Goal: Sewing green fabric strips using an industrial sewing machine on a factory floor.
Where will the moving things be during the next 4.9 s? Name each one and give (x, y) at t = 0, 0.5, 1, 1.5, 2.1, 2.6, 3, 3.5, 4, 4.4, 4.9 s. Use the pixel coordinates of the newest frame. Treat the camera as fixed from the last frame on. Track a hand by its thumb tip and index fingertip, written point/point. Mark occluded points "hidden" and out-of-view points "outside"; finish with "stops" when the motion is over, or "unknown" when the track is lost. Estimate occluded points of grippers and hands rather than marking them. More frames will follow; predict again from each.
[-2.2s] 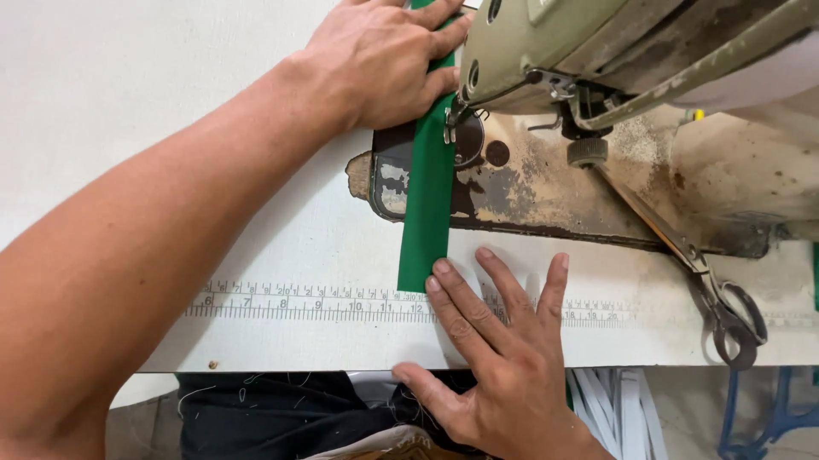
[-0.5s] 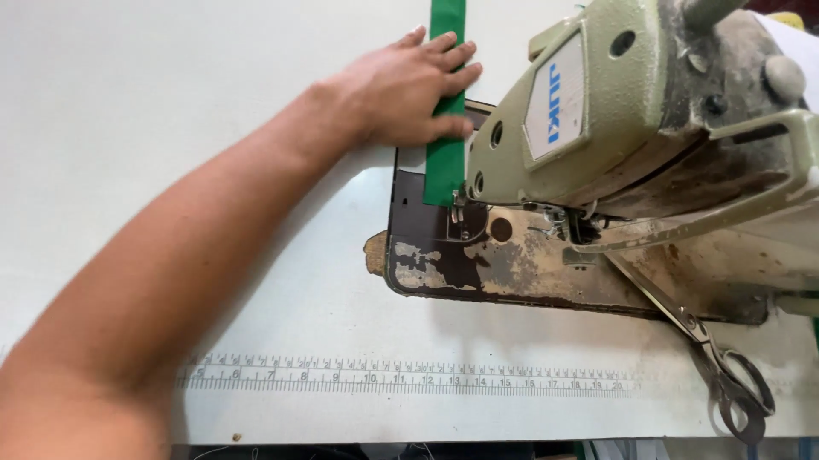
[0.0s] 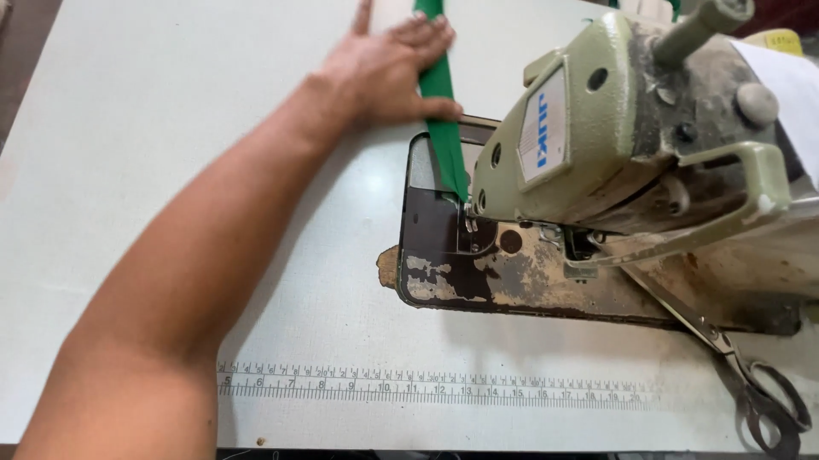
large metal scissors: (712, 337) (712, 337) (616, 369) (583, 382) (687, 343) stops
green fabric strip: (438, 83) (266, 114) (280, 392) (330, 431) (348, 252) (371, 439) (388, 428) (438, 386) (433, 373) (438, 388) (428, 373)
left hand: (467, 112)/(457, 30) (300, 111)/(235, 44) (310, 397)/(320, 371) (335, 446)/(321, 416) (365, 230)/(346, 152) outside/(387, 360) (405, 445)/(412, 370) (460, 380)/(463, 305) (424, 277)/(451, 287) (427, 294)/(461, 292) (437, 297)/(456, 291)

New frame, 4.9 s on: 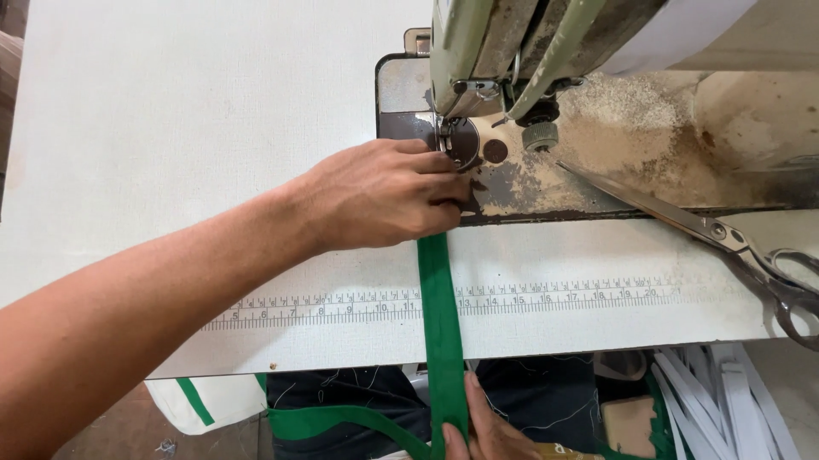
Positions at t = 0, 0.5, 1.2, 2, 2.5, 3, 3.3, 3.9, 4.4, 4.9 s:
green fabric strip: (440, 304) (442, 303) (443, 282) (442, 271) (444, 258) (442, 253) (442, 256) (448, 263) (454, 263) (444, 271)
left hand: (431, 222)/(449, 212) (437, 208)/(443, 214) (398, 211)/(450, 173) (435, 261)/(444, 208) (435, 229)/(442, 174) (434, 226)/(440, 172) (436, 229)/(442, 176) (446, 242)/(443, 182) (463, 324)/(459, 264) (448, 337)/(460, 265)
right hand: (451, 437)/(475, 376) (447, 418)/(456, 379) (444, 282)/(447, 204) (448, 291)/(446, 183) (455, 265)/(449, 153) (455, 257)/(446, 157) (444, 254)/(440, 163) (469, 342)/(491, 330) (465, 392)/(470, 428) (451, 401)/(473, 436)

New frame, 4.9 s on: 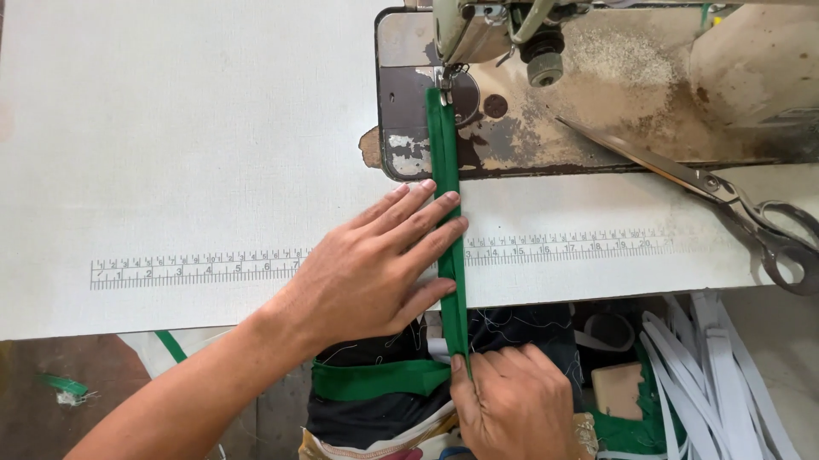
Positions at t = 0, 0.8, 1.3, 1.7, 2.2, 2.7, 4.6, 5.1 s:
green fabric strip: (449, 230) (447, 223) (446, 222) (435, 200) (440, 142) (430, 113) (423, 41) outside
left hand: (456, 290)/(467, 221) (452, 286)/(464, 225) (444, 277)/(443, 220) (434, 251)/(429, 206) (431, 174)/(428, 148) (433, 279)/(439, 227) unknown
right hand: (457, 358)/(478, 391) (454, 271)/(458, 193) (447, 287)/(445, 212) (443, 259)/(437, 200) (448, 200)/(443, 139) (450, 269)/(441, 207) (432, 236)/(432, 148) (424, 209)/(432, 110)

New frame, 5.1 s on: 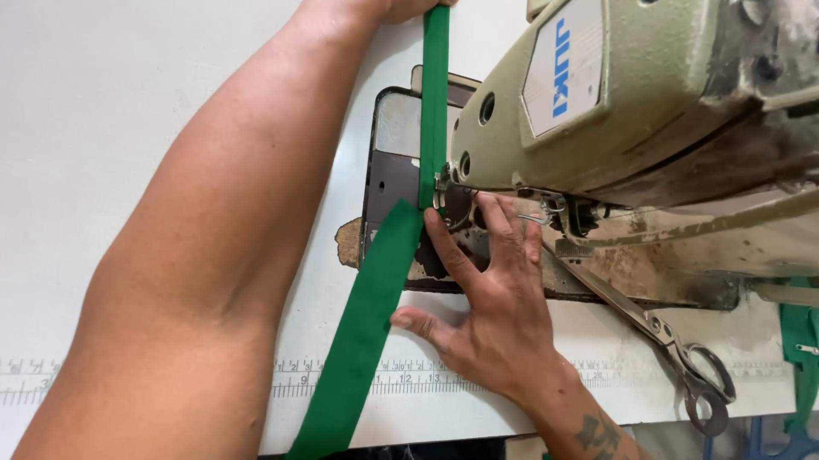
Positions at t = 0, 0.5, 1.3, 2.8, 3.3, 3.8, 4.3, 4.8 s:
large metal scissors: (655, 326) (656, 334) outside (571, 367) (550, 378) (646, 321) stops
green fabric strip: (435, 83) (414, 164) (364, 353) (306, 115) stops
green fabric strip: (362, 332) (362, 332) (362, 332) (232, 197) (209, 204) (352, 253) (357, 299) (391, 379)
right hand: (397, 319)/(428, 218) (583, 288)/(618, 274) outside (449, 262)/(483, 275) (431, 274)/(460, 275) (464, 446)/(479, 419) outside/(213, 455) outside/(396, 428)

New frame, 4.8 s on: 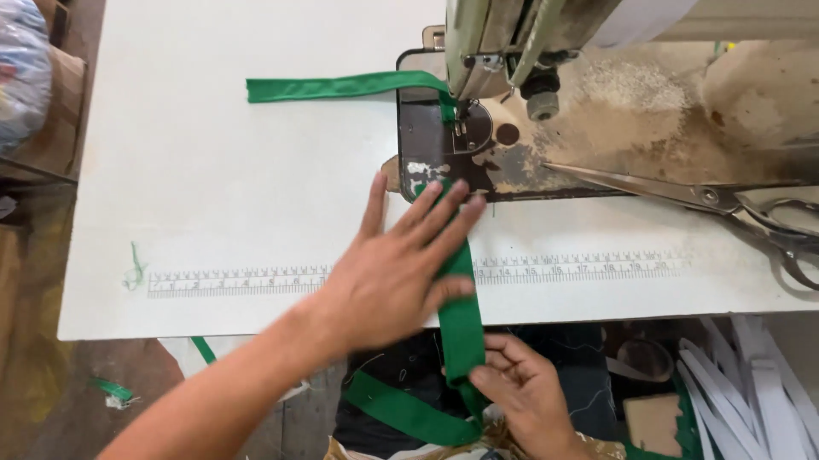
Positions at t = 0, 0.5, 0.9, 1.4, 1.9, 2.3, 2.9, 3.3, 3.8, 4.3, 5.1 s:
green fabric strip: (457, 287) (459, 273) (470, 277) (461, 254) (474, 227) (469, 216) (460, 214) (454, 216) (452, 210) (457, 209) (464, 228)
left hand: (478, 284)/(480, 198) (442, 185)/(455, 186) (439, 190)/(470, 182) (423, 198)/(468, 176) (446, 176)/(481, 154) (470, 204)/(467, 163) (459, 210)/(462, 156) (453, 200)/(455, 147) (452, 197)/(456, 144) (452, 189)/(458, 137) (472, 288)/(478, 238)
right hand: (482, 368)/(474, 338) (482, 366)/(492, 353) (482, 366)/(502, 328) (476, 355)/(477, 328) (474, 250)/(480, 174) (470, 251)/(476, 159) (465, 248)/(466, 140) (459, 234)/(464, 138) (460, 233)/(466, 135) (457, 248)/(492, 223) (474, 336)/(496, 369)

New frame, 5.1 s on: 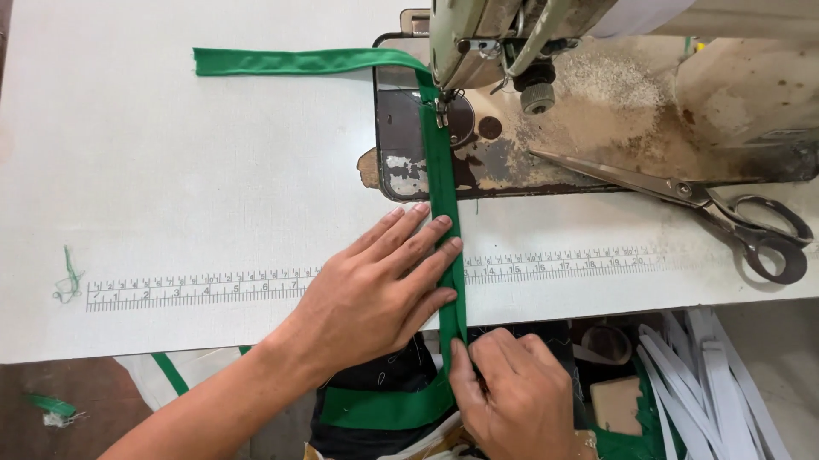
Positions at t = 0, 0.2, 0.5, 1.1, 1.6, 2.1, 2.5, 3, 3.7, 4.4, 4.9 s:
large metal scissors: (682, 190) (682, 190) (682, 190) (682, 190) (682, 190) (682, 190) (682, 190) (682, 190) (682, 190) (682, 190) (669, 203)
green fabric strip: (445, 236) (445, 233) (448, 230) (428, 220) (426, 151) (423, 134) (429, 140) (425, 144) (428, 111) (406, 18) (405, 6)
green fabric strip: (384, 408) (384, 408) (384, 408) (384, 408) (384, 408) (384, 408) (384, 408) (384, 408) (384, 408) (384, 408) (380, 248)
left hand: (452, 299)/(458, 245) (449, 300)/(456, 245) (459, 300)/(457, 244) (439, 305)/(443, 240) (435, 236)/(441, 176) (438, 298)/(443, 249) (434, 310)/(445, 257) (427, 296)/(445, 257) (439, 40)/(427, 9) unknown
right hand: (453, 347)/(477, 380) (452, 346)/(478, 383) (458, 319)/(486, 308) (441, 293)/(438, 224) (442, 223)/(436, 164) (447, 321)/(445, 243) (441, 341)/(444, 257) (431, 348)/(443, 255) (423, 302)/(435, 227) (424, 227)/(433, 142) (609, 201)/(639, 178)

